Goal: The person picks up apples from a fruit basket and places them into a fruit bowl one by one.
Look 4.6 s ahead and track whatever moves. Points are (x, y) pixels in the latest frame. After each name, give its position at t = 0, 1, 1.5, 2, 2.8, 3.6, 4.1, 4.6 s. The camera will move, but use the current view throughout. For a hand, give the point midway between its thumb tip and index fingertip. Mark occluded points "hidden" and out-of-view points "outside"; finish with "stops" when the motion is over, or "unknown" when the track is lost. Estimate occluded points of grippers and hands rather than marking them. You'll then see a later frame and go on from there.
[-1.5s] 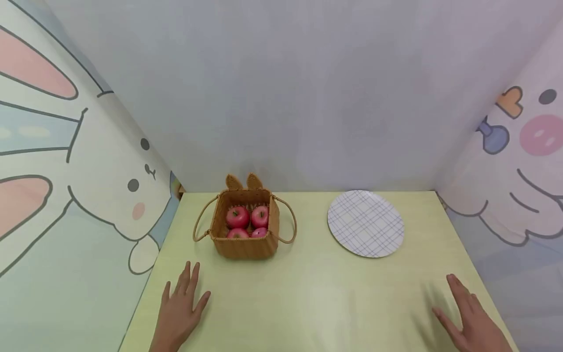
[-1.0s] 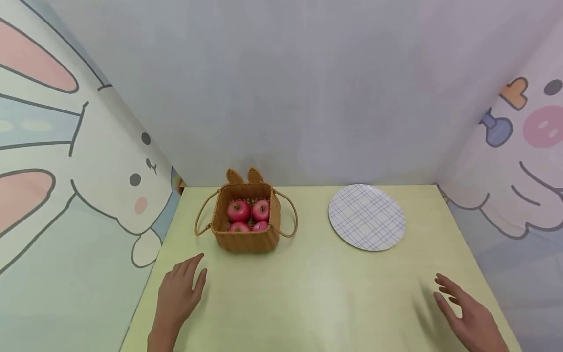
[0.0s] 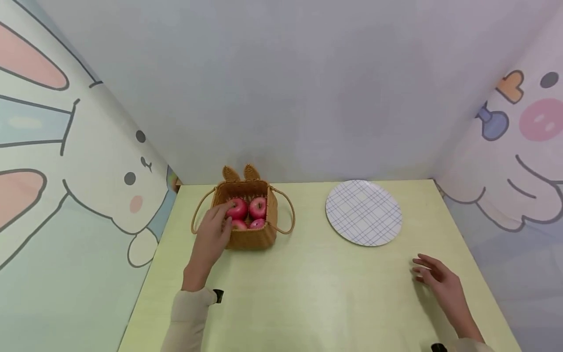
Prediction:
white plaid plate: (364, 213) (364, 213) (364, 213) (364, 213) (360, 219) (357, 222) (354, 227) (349, 230)
red apple: (258, 208) (258, 208) (258, 208) (258, 208) hidden (261, 203) (256, 195) (277, 190)
left hand: (231, 213) (255, 197) (262, 198) (267, 203) (268, 204) (266, 202) (258, 194) (281, 190)
right hand: (424, 266) (411, 230) (407, 224) (405, 226) (400, 230) (399, 232) (396, 232) (391, 235)

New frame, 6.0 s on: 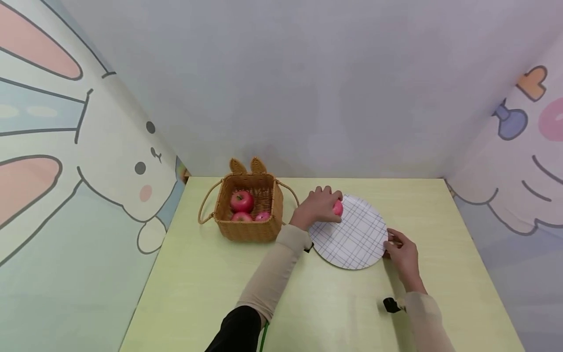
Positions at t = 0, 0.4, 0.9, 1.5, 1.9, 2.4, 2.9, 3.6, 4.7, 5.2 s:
left hand: (342, 210) (343, 210) (344, 209) (346, 207) (350, 206) (342, 203) (327, 199) (292, 192) (255, 189) (249, 190)

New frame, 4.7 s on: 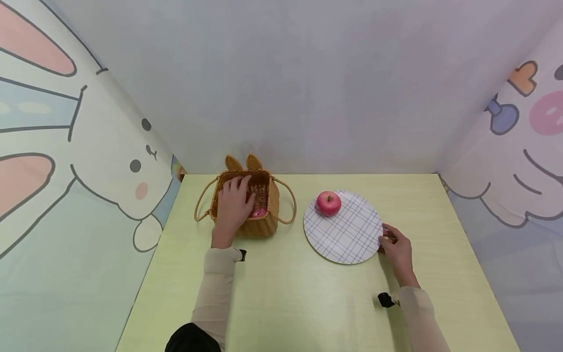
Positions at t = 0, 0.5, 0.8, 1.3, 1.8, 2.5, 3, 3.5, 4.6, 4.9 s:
red apple: (240, 198) (240, 198) (240, 198) (240, 198) (245, 198) (246, 200) (246, 199) (246, 196) (258, 191) (265, 191)
left hand: (250, 186) (245, 187) (245, 187) (243, 189) (244, 192) (245, 195) (249, 195) (250, 190) (260, 183) (269, 184)

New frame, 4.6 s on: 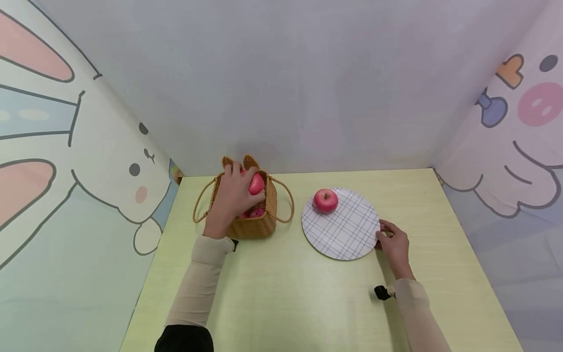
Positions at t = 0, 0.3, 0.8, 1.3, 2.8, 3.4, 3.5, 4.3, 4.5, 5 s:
red apple: (253, 185) (260, 185) (283, 194) (300, 207) (320, 220) stops
left hand: (258, 181) (267, 182) (290, 192) (308, 206) (328, 220) (329, 222) (328, 222) (328, 221) (328, 222) (325, 216)

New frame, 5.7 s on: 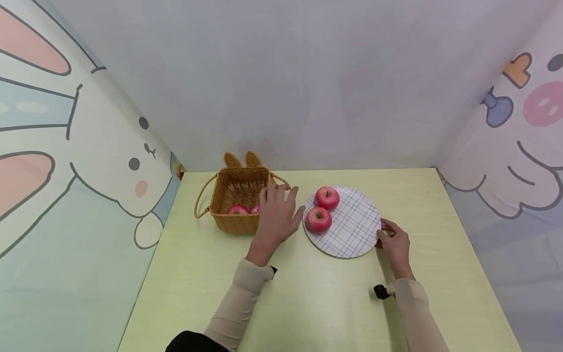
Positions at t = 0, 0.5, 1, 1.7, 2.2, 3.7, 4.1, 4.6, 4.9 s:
red apple: (238, 210) (238, 210) hidden hidden hidden (240, 200) (241, 191) (248, 186) (262, 183)
left hand: (300, 198) (273, 189) (248, 186) (244, 197) (244, 208) (243, 197) (244, 188) (249, 184) (266, 182)

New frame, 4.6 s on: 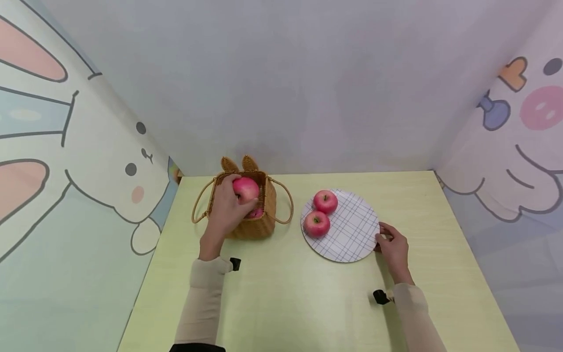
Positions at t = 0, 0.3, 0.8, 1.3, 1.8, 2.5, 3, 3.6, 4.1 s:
red apple: (245, 191) (259, 188) (291, 193) (313, 200) (333, 211) (345, 220) (346, 226) stops
left hand: (246, 188) (263, 187) (297, 192) (320, 200) (340, 212) (354, 221) (356, 226) stops

